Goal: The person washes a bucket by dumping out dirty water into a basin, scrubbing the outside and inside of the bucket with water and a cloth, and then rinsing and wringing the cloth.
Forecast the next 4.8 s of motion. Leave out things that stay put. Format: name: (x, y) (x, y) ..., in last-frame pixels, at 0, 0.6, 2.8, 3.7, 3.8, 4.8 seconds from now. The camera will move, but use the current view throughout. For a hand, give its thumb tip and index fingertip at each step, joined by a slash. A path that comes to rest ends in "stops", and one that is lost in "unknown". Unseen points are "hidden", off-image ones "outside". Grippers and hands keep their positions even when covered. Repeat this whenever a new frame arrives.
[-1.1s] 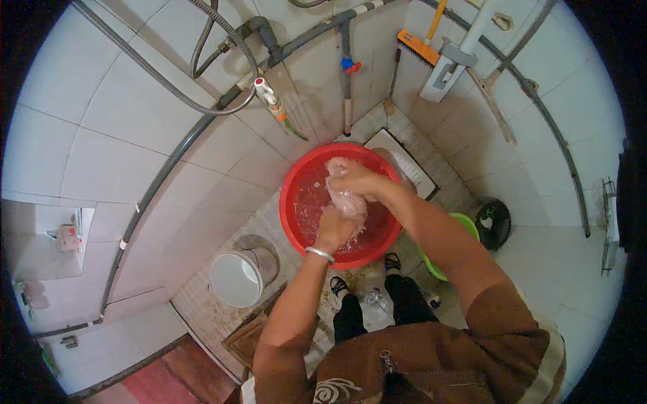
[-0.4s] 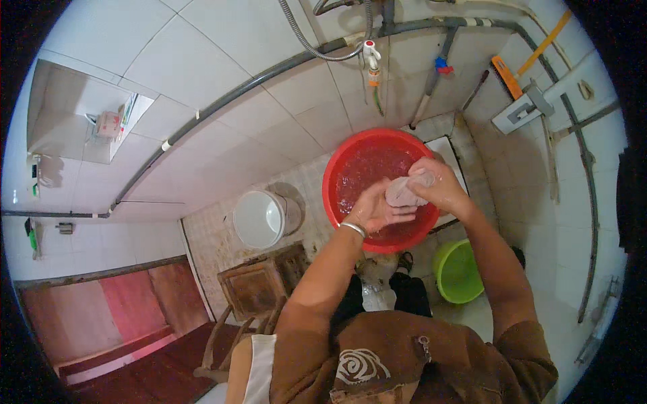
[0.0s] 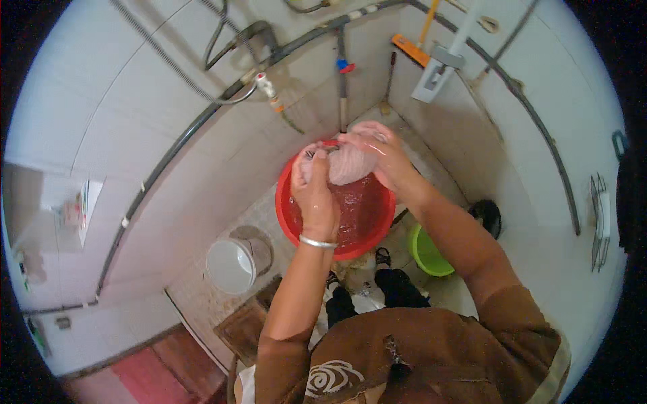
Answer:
pink cloth: (346, 162) (406, 174) (142, 279) (89, 347) (89, 351) (94, 372)
white plastic bucket with blue label: (237, 264) hidden (144, 258) (79, 334) (79, 339) (86, 367)
left hand: (322, 155)/(317, 146) (424, 195)/(428, 190) (141, 281)/(142, 280) (90, 350)/(89, 348) (90, 354)/(89, 352) (94, 374)/(94, 372)
right hand: (357, 138)/(355, 128) (397, 172)/(391, 174) (146, 261)/(148, 260) (76, 329)/(78, 329) (76, 333)/(78, 333) (84, 363)/(85, 364)

